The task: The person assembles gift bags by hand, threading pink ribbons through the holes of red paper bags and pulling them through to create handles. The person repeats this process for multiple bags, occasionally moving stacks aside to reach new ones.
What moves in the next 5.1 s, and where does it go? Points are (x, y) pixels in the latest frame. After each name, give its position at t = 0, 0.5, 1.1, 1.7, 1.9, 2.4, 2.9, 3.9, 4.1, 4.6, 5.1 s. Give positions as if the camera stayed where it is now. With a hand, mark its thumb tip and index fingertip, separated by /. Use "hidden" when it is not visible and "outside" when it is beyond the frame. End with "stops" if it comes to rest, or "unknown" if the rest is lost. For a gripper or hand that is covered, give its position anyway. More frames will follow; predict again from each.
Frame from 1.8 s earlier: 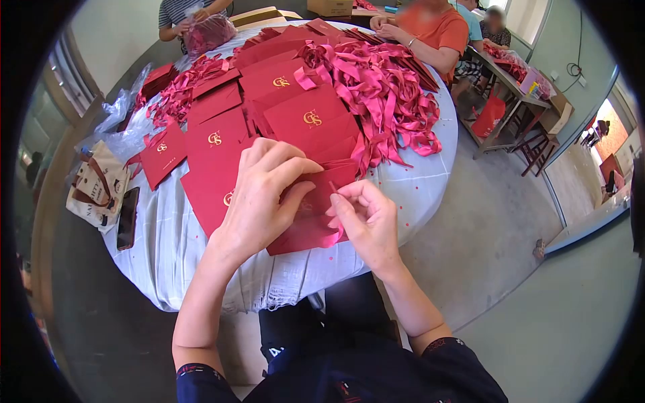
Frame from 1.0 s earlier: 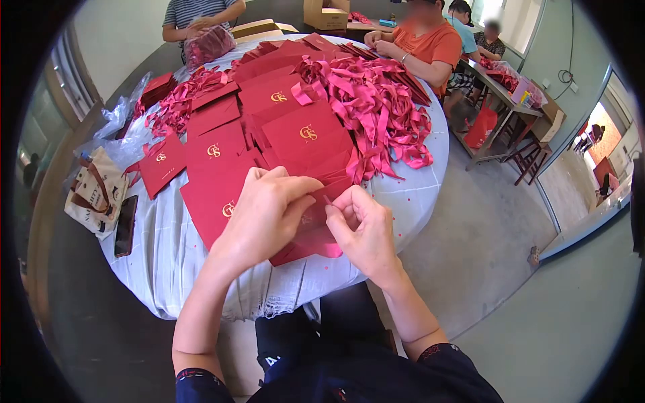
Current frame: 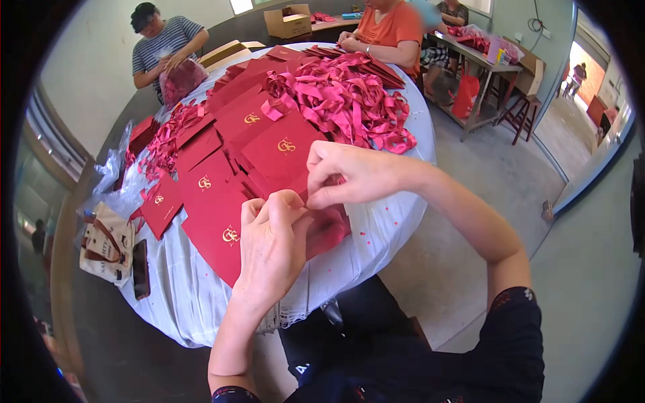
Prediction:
red paper gift bag: (312, 224) (318, 227) (322, 220) (319, 220) (313, 233) (258, 221) (279, 232) (280, 238) stops
pink satin ribbon: (324, 224) (328, 215) (309, 160) (319, 163) (313, 166) (293, 243) (239, 197) (238, 208) (237, 208) (236, 210) (237, 215)
left hand: (304, 219)/(297, 204) (308, 219)/(309, 208) (314, 220)/(310, 214) (313, 213)/(307, 216) (309, 212)/(302, 214) (229, 205)/(238, 194) (177, 229)/(183, 221) outside/(174, 395) outside/(177, 392) unknown
right hand: (315, 208)/(317, 199) (315, 209)/(322, 209) (307, 100)/(299, 111) (298, 180)/(299, 196) (294, 176)/(294, 193) (285, 227)/(272, 233) (321, 201)/(321, 191) (323, 212)/(324, 199) stops

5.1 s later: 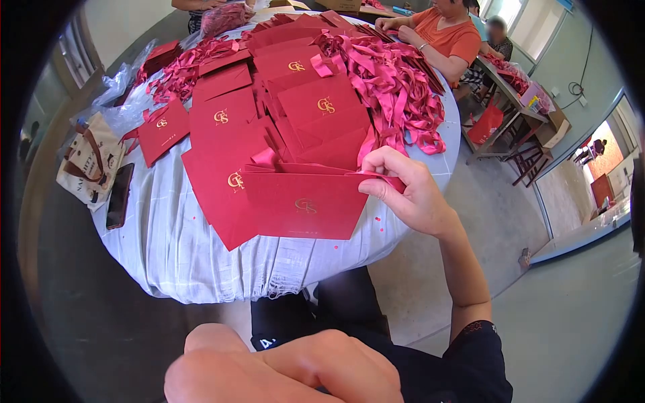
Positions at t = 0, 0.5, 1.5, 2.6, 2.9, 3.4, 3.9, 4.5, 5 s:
red paper gift bag: (305, 204) (298, 200) (296, 201) (293, 205) (291, 207) (298, 205) (299, 206) (290, 209) (286, 206)
pink satin ribbon: (264, 158) (248, 161) (246, 170) hidden hidden (293, 182) (243, 190) (242, 192) (243, 177)
right hand: (363, 189)/(369, 176) (356, 180)/(362, 166) (350, 186)/(355, 170) (320, 205)/(320, 185) (320, 203)/(323, 192) (322, 206)/(323, 193) (321, 209)/(322, 194) (320, 213)/(326, 199) (320, 206)/(324, 191)

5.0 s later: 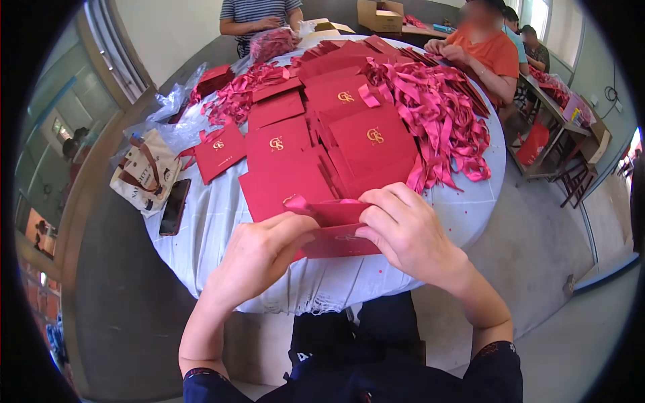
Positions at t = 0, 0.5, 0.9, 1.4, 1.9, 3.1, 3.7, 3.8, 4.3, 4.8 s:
red paper gift bag: (335, 232) (324, 213) (336, 216) (333, 217) (332, 219) (330, 201) (334, 210) stops
pink satin ribbon: (296, 204) (349, 156) (373, 169) (375, 172) (374, 171) (360, 149) (358, 155) (359, 155) (368, 156) (375, 157)
pink satin ribbon: hidden (422, 178) (412, 191) (418, 176) (409, 159) (348, 224) (343, 216) (343, 216) (345, 215) (348, 219)
left hand: (305, 239)/(312, 228) (276, 216)/(280, 207) (297, 218)/(298, 210) (300, 220)/(298, 213) (299, 221)/(298, 212) (294, 193)/(303, 186) (296, 191)/(308, 189) (296, 191)/(310, 189) (299, 195)/(313, 189) (313, 205)/(316, 191)
right hand: (366, 233)/(369, 220) (439, 168)/(433, 156) (415, 184)/(412, 176) (411, 147)/(411, 138) (414, 154)/(405, 140) (329, 205)/(330, 206) (328, 203)/(331, 208) (327, 203)/(330, 208) (330, 203)/(336, 210) (333, 209)/(340, 210)

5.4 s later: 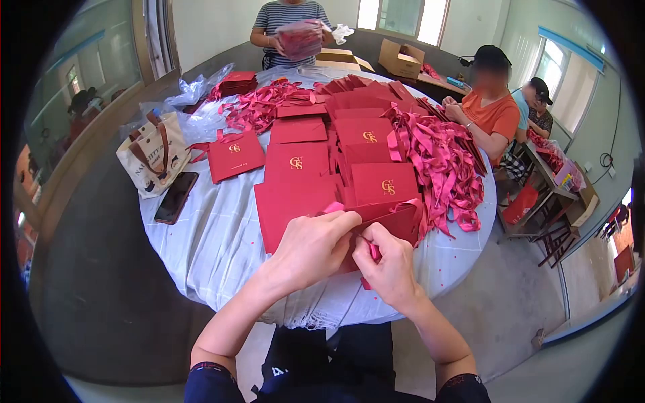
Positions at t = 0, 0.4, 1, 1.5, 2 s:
red paper gift bag: (368, 230) (369, 229) (365, 234) (357, 249) (357, 250)
pink satin ribbon: (411, 205) (412, 204) (417, 209) (337, 213) (337, 212)
pink satin ribbon: (374, 254) (372, 256) (377, 254) (371, 273) (358, 274)
left hand: (346, 236)/(355, 223) (346, 239)/(355, 226) (348, 241)/(357, 226) (345, 247)/(348, 226) (354, 253)/(358, 237)
right hand: (359, 239)/(365, 241) (358, 238)/(364, 243) (367, 238)/(378, 225) (364, 234)/(367, 234) (360, 219)/(360, 224)

